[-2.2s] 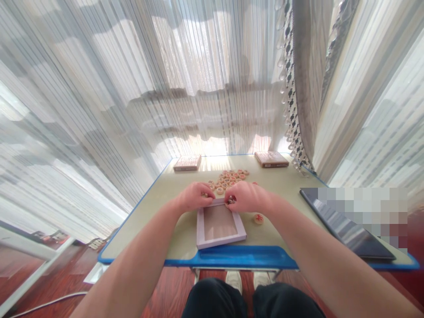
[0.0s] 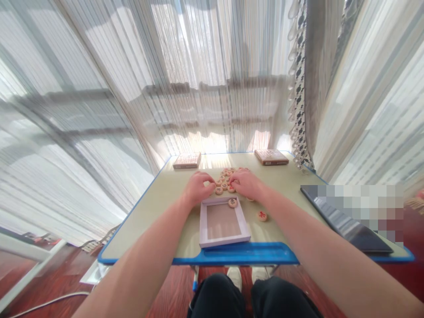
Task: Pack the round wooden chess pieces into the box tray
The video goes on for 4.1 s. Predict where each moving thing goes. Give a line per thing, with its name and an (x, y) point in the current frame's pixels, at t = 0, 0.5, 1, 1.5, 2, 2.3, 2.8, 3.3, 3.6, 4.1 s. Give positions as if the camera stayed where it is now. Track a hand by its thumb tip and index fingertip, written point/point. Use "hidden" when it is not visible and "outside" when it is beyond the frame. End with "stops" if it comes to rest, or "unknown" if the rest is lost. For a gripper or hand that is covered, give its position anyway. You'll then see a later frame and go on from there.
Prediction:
pale pink square box tray: (223, 221) (223, 221) (223, 221) (224, 222) (218, 218) (221, 217) (218, 216) stops
round wooden chess piece: hidden hidden hidden hidden (236, 178) (232, 183) (224, 206) (225, 202) stops
left hand: (213, 184)/(216, 186) (214, 184)/(216, 187) (213, 183)/(215, 186) (220, 197)/(220, 195) (214, 197)/(216, 197) (213, 197)/(212, 199) (212, 195)/(212, 196) stops
right hand: (233, 182)/(229, 185) (232, 178)/(228, 182) (233, 178)/(228, 178) (233, 181)/(231, 179) (233, 183)/(234, 181) (228, 188)/(229, 185) (225, 212)/(222, 206) (227, 207)/(224, 206) (229, 208)/(227, 205) (230, 206)/(227, 205)

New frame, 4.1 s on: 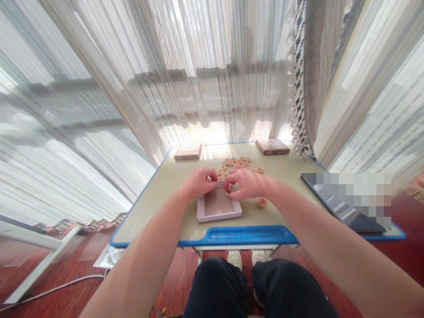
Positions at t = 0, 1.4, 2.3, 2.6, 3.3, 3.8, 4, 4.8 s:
left hand: (213, 184)/(217, 184) (214, 184)/(216, 184) (212, 173)/(215, 175) (215, 176)/(217, 179) (217, 183)/(221, 183) (214, 183)/(220, 183) (214, 183)/(220, 183) (212, 182)/(216, 183)
right hand: (231, 194)/(228, 193) (230, 191)/(225, 191) (238, 170)/(229, 171) (233, 174)/(229, 177) (236, 173)/(229, 171) (234, 170)/(228, 167) (231, 176)/(232, 174) (227, 177)/(226, 174)

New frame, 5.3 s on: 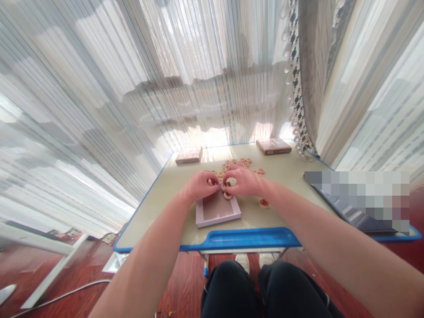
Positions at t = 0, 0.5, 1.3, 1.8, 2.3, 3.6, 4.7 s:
left hand: (216, 187)/(218, 187) (220, 189)/(218, 188) (220, 188)/(219, 188) (209, 175)/(217, 171) (207, 170)/(213, 171) (210, 164)/(216, 177) (207, 163)/(213, 176)
right hand: (226, 189)/(224, 185) (229, 189)/(227, 186) (229, 189)/(229, 187) (236, 172)/(230, 171) (249, 168)/(247, 168) (239, 176)/(237, 177) (228, 169)/(228, 161)

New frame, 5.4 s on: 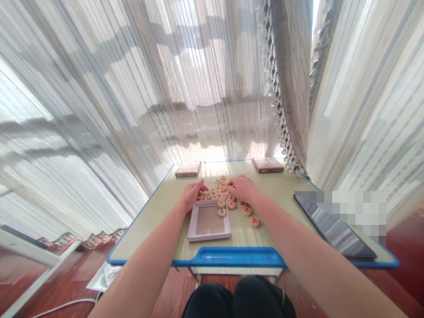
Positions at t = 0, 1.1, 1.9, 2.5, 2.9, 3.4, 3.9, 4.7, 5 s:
left hand: (204, 179)/(209, 190) (207, 184)/(205, 186) (200, 184)/(198, 193) stops
right hand: (230, 186)/(229, 186) (223, 186)/(220, 182) (233, 191)/(228, 186) (230, 192)/(228, 184) (218, 210)/(216, 206) (223, 217)/(221, 211) (224, 215)/(222, 211) (224, 215)/(221, 209) (223, 202)/(224, 200)

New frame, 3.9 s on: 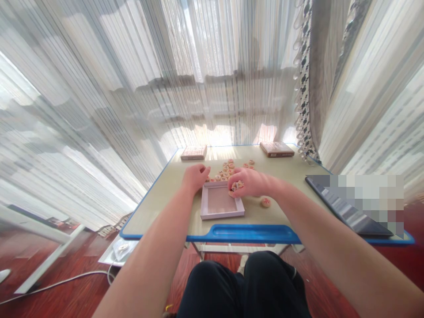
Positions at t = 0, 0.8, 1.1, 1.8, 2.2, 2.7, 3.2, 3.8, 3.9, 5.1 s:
round wooden chess piece: hidden hidden hidden hidden hidden hidden (248, 168) (233, 207) (233, 206) (234, 215)
left hand: (209, 168)/(205, 177) (210, 168)/(206, 177) (210, 168)/(206, 177) (220, 179)/(223, 180) (220, 183)/(225, 184) (209, 169)/(214, 168) (199, 167)/(204, 171) (208, 187)/(213, 184) (208, 192)/(214, 186) (202, 194)/(211, 190)
right hand: (233, 195)/(231, 192) (234, 195)/(230, 190) (233, 182)/(233, 181) (256, 168)/(259, 166) (257, 180)/(257, 179) (254, 170)/(252, 168) (248, 173)/(249, 172) (229, 207)/(228, 206) (228, 208)/(227, 206) (243, 224)/(227, 218)

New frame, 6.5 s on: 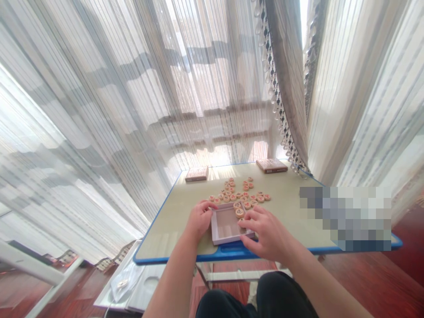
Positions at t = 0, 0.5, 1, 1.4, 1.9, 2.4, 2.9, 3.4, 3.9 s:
left hand: (209, 214)/(218, 210) (209, 213)/(218, 211) (208, 213)/(217, 210) (209, 213)/(217, 210) (225, 216)/(231, 218) (234, 216)/(239, 221) (235, 214)/(240, 219) stops
right hand: (243, 236)/(239, 229) (247, 227)/(245, 225) (244, 229)/(242, 225) (242, 227)/(242, 223) (246, 216)/(243, 216) (246, 220)/(244, 221) (246, 219)/(246, 221) (250, 212)/(246, 211) (246, 209)/(244, 209)

